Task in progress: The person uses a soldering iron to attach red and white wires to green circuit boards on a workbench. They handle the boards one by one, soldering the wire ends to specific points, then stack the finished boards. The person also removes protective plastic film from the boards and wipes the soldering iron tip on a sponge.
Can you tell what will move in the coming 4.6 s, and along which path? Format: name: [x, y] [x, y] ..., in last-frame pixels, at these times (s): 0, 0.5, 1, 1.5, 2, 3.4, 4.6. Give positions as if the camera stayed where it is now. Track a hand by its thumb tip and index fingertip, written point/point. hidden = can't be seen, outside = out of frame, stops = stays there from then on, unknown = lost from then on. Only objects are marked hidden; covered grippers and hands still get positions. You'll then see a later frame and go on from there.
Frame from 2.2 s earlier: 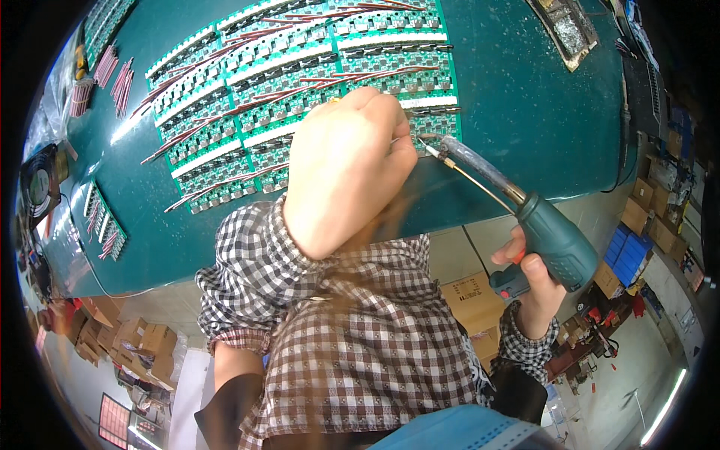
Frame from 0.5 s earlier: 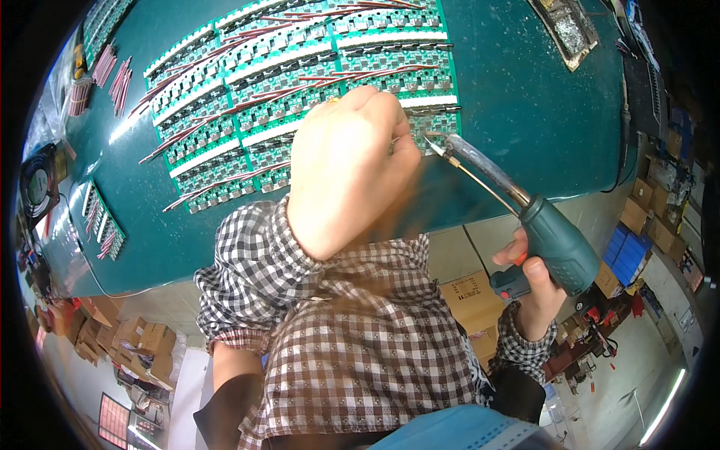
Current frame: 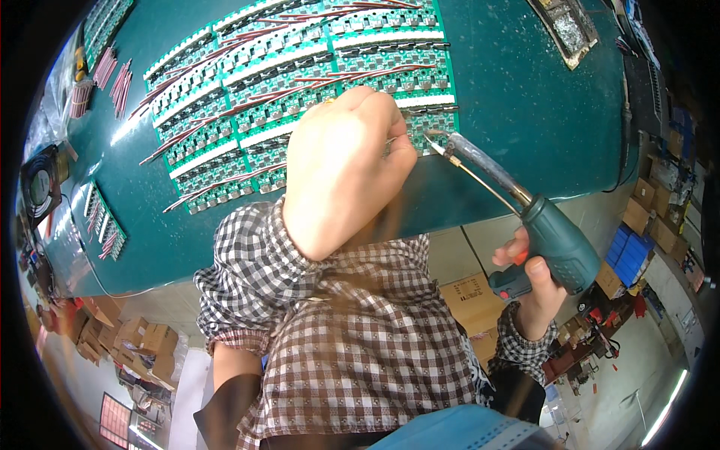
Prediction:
teal soldering gun: [543, 220] [542, 223] [539, 222] [540, 222] [539, 222] [546, 223] [585, 163]
left hand: [393, 135]/[390, 133] [390, 138]/[387, 136] [391, 140]/[388, 137] [393, 139]/[390, 136] [392, 140]/[392, 136] [396, 139]/[394, 139] [368, 173]/[384, 147]
right hand: [538, 257]/[522, 224] [536, 261]/[518, 229] [530, 261]/[517, 227] [528, 262]/[518, 226] [526, 264]/[516, 228] [536, 263]/[524, 227] [606, 184]/[563, 152]

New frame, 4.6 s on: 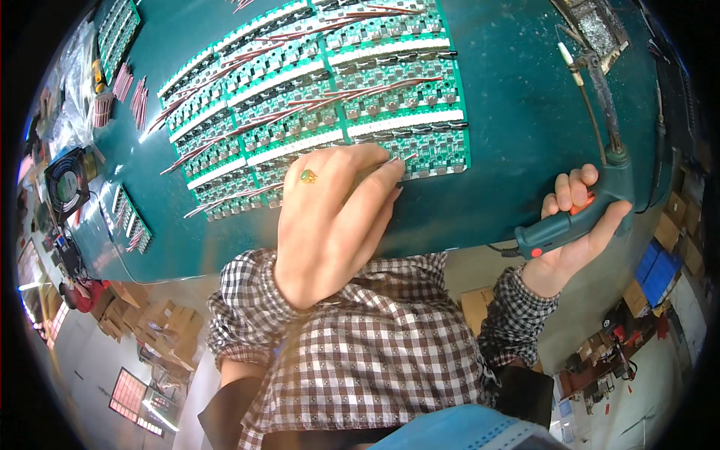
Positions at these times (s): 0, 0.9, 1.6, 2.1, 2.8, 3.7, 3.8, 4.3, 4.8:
teal soldering gun: [611, 186] [629, 193] [625, 189] [625, 188] [631, 188] [632, 187] [632, 186] [631, 185] [623, 178]
green circuit board panel with wires: [394, 83] [409, 61] [475, 49] [475, 54] [416, 76] [412, 76] [408, 78] [394, 83] [394, 83]
left hand: [378, 191]/[392, 167] outside unknown
right hand: [631, 211]/[588, 173] [638, 214]/[615, 180] [635, 213]/[611, 177] [636, 214]/[612, 176] [638, 214]/[617, 181] [640, 212]/[620, 179] [639, 211]/[619, 178] [638, 208]/[617, 177] [632, 200]/[607, 172]

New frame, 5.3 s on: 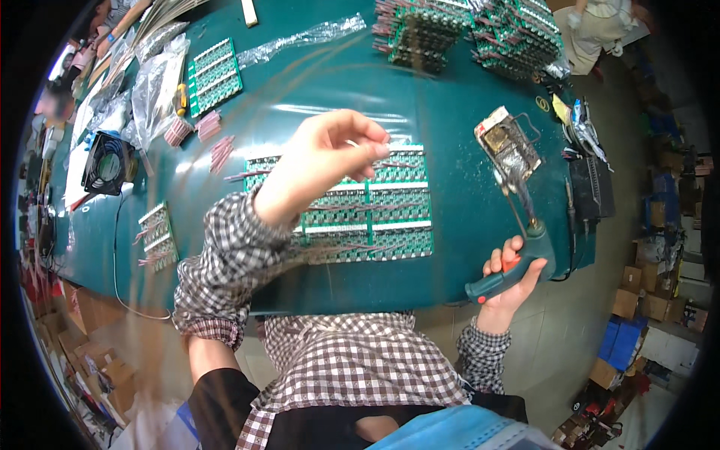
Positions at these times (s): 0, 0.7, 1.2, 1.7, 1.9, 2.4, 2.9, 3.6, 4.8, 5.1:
teal soldering gun: [536, 245] [501, 218] [507, 222] [504, 219] [504, 220] [502, 219] [504, 215] [510, 226] [503, 226] [501, 227]
short red and white wire: [367, 147] [444, 250] [448, 247] [448, 243] [448, 243] [445, 245] [448, 247] [444, 258] [450, 253] [450, 245]
left hand: [383, 147]/[380, 141] [440, 258]/[433, 243] [443, 252]/[439, 247] [438, 248]/[436, 247] [438, 248]/[436, 247] [440, 252]/[436, 249] [441, 252]/[440, 250] [444, 256]/[443, 253] [442, 262]/[438, 253] [443, 252]/[438, 249]
right hand: [547, 263]/[513, 242] [453, 246]/[474, 216] [457, 245]/[481, 221] [460, 245]/[479, 220] [457, 246]/[479, 220] [455, 245]/[477, 221] [463, 242]/[483, 218] [466, 250]/[488, 225] [456, 251]/[478, 227] [455, 250]/[479, 228]

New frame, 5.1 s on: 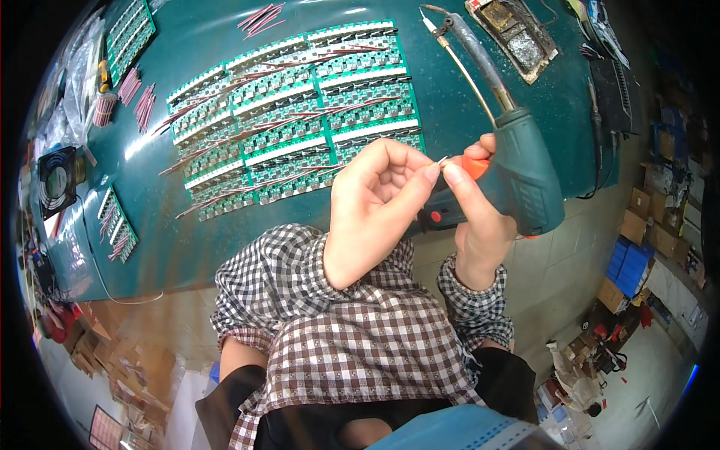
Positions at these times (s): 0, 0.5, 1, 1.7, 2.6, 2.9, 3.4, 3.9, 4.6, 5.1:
teal soldering gun: [519, 136] [542, 165] [565, 214] [548, 217] [530, 223] [520, 226] [514, 227] stops
short red and white wire: [442, 161] [395, 148] [367, 172] [387, 137] hidden hidden hidden hidden [383, 161] [382, 162]
left hand: [432, 172]/[426, 166] [381, 156]/[376, 153] [378, 161]/[375, 158] [374, 143]/[372, 143] [383, 155]/[380, 153] stops
right hand: [451, 167]/[484, 134] [491, 187]/[510, 154] [563, 255]/[536, 200] [545, 251]/[525, 217] [524, 257]/[507, 225] [510, 261]/[501, 228] [497, 262]/[495, 230] [490, 264]/[489, 237] stops

